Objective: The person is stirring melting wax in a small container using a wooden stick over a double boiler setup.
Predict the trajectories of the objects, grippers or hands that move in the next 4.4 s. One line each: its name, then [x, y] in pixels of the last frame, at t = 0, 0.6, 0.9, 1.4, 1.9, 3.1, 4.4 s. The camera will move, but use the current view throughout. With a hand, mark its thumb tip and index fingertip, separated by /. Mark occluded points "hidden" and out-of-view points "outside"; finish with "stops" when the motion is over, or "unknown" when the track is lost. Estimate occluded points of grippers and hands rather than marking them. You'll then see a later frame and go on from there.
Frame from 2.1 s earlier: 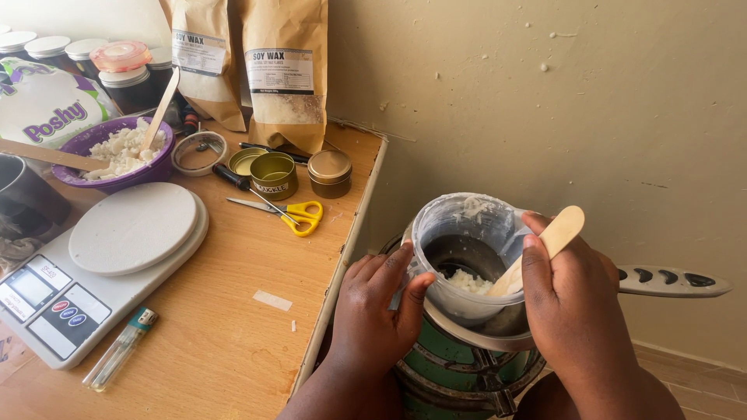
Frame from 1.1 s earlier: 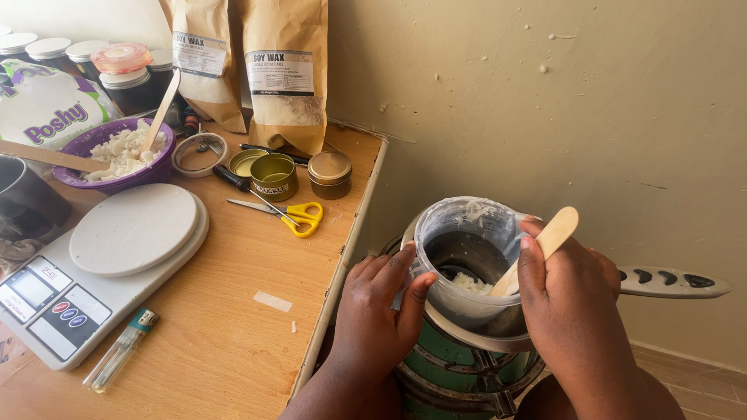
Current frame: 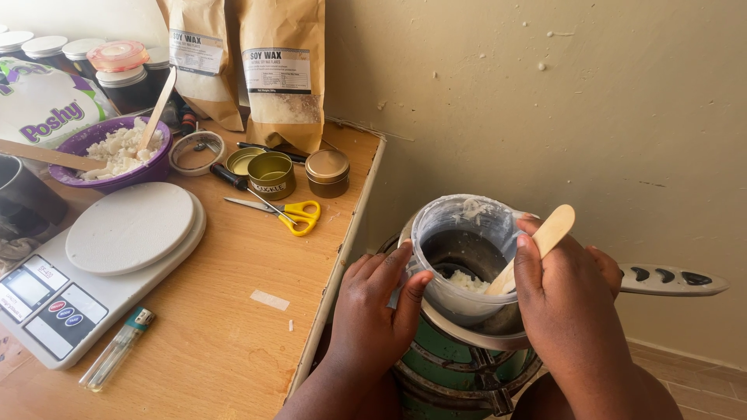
clear plastic measuring jug: [468, 259] [468, 258] [473, 252] [488, 267] stops
wooden stirring stick: [529, 253] [528, 254] [533, 260] [527, 276] [577, 258] [522, 260] [535, 253]
left hand: [425, 276]/[412, 247] [427, 276]/[413, 245] [427, 282]/[411, 247] [424, 291]/[419, 250] [426, 289]/[421, 253] [432, 291]/[426, 258] [432, 293]/[427, 260]
right hand: [528, 243]/[518, 227] [527, 244]/[517, 227] [532, 246]/[537, 213] [556, 240]/[539, 232] [633, 231]/[603, 219] [563, 241]/[533, 245] [544, 251]/[516, 245]

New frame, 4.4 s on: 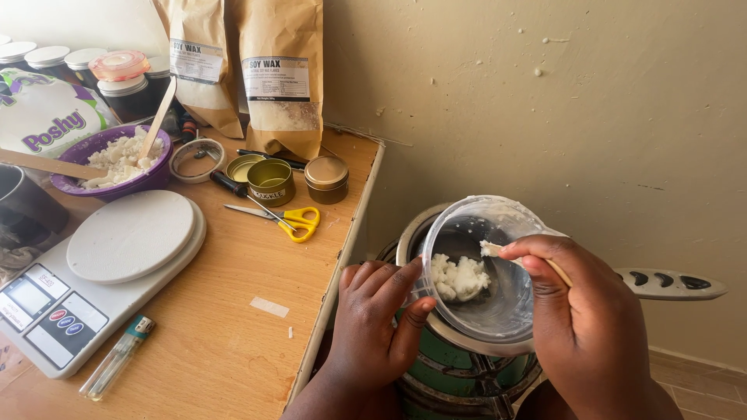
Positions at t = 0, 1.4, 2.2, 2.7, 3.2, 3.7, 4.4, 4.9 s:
wooden stirring stick: [531, 259] [554, 272] [535, 263] [521, 262] [497, 285] [520, 265] [561, 259] [542, 252]
right hand: [540, 257]/[512, 251] [603, 237]/[578, 242] [568, 241]/[556, 245] [561, 249]/[545, 249] [512, 266]/[492, 279] [536, 266]/[504, 262] [624, 239]/[600, 242] [581, 234]/[555, 239]

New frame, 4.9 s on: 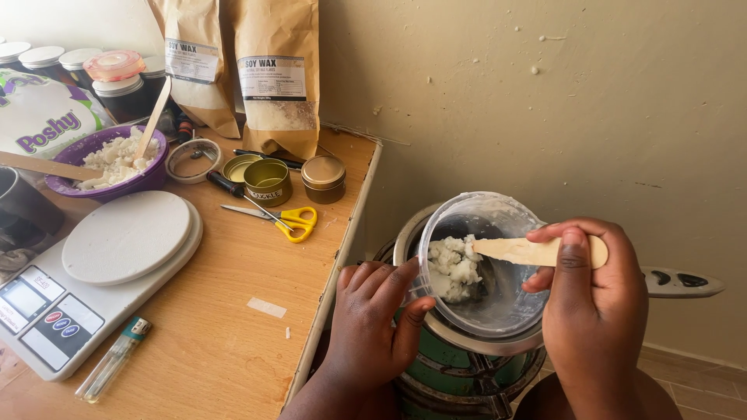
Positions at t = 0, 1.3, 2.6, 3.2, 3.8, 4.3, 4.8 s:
wooden stirring stick: [539, 251] [506, 279] [505, 278] [543, 264] [504, 255] [509, 280] [532, 250]
right hand: [578, 233]/[553, 238] [511, 265]/[495, 274] [520, 260]/[498, 263] [565, 255]/[537, 253] [543, 243]/[525, 242] [516, 275]/[500, 276] [564, 239]/[539, 242]

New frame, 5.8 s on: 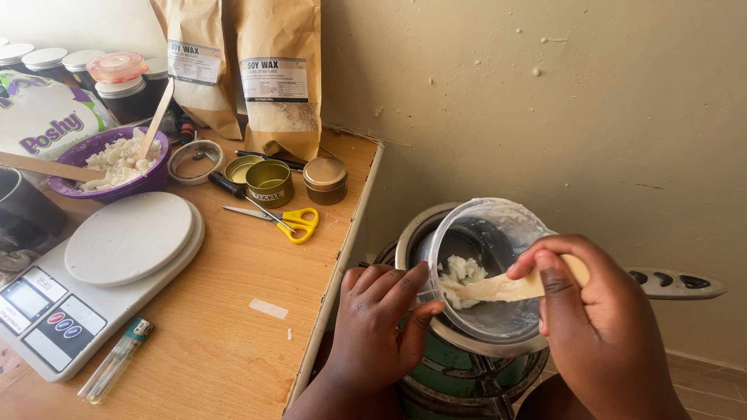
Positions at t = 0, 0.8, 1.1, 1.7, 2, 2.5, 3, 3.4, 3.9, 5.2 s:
wooden stirring stick: [522, 282] [536, 251] [507, 278] [521, 261] [525, 250] [524, 276] [517, 250] [502, 279] [518, 252] [515, 252]
right hand: [547, 253]/[522, 274] [577, 241]/[553, 244] [542, 251]/[512, 263] [542, 269]/[510, 260] [571, 240]/[544, 241] [547, 255]/[521, 270] [546, 245]/[519, 246] [526, 258]/[504, 262] [545, 260]/[514, 253] [552, 245]/[524, 251]

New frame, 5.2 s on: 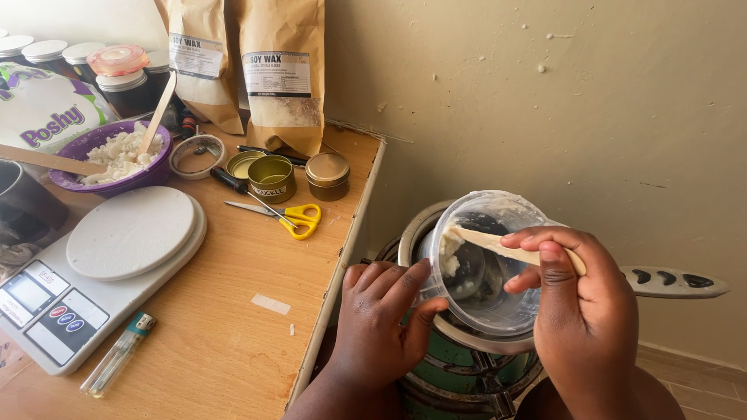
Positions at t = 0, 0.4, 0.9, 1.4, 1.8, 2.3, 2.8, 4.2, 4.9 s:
wooden stirring stick: [519, 250] [519, 278] [527, 261] [508, 246] [501, 263] [558, 265] [538, 257] [579, 274] [510, 272]
right hand: [556, 243]/[528, 248] [554, 247]/[526, 269] [559, 257]/[528, 259] [549, 248]/[516, 252] [533, 249]/[507, 257] [607, 251]/[580, 254] [579, 243]/[549, 251] [624, 236]/[589, 248] [516, 261]/[502, 259]

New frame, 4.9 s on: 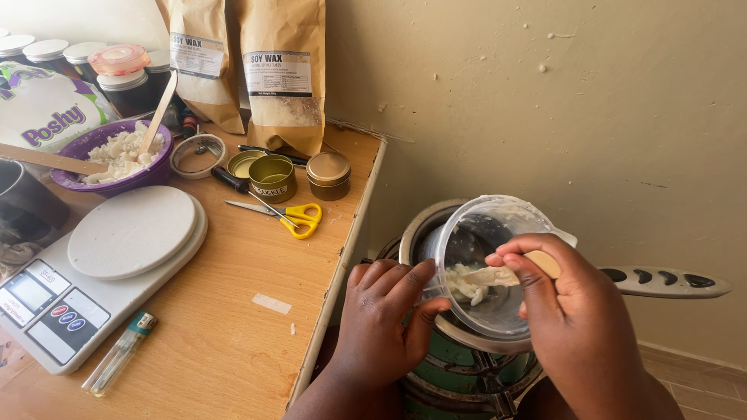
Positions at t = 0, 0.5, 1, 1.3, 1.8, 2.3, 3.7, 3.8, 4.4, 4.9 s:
clear plastic measuring jug: [502, 266] [493, 259] [494, 267] [494, 266] [493, 266] [494, 264] [495, 268] [496, 266] [489, 265] [483, 261]
wooden stirring stick: [511, 272] [540, 256] [531, 281] [513, 281] [506, 282] [501, 281] [507, 281] [506, 279] [492, 276] [470, 263]
left hand: [446, 298]/[435, 269] [439, 295]/[429, 264] [438, 299]/[429, 267] [439, 299]/[429, 268] [436, 297]/[428, 270] [438, 297]/[428, 267] [435, 295]/[429, 268] [436, 296]/[429, 268] [433, 296]/[427, 266] [425, 292]/[421, 264]
right hand: [518, 261]/[504, 259] [557, 245]/[544, 236] [544, 255]/[529, 247] [523, 261]/[508, 253] [512, 268]/[493, 266] [504, 268]/[483, 271] [506, 267]/[485, 271] [504, 266]/[483, 272] [486, 265]/[467, 267] [460, 262]/[447, 271]

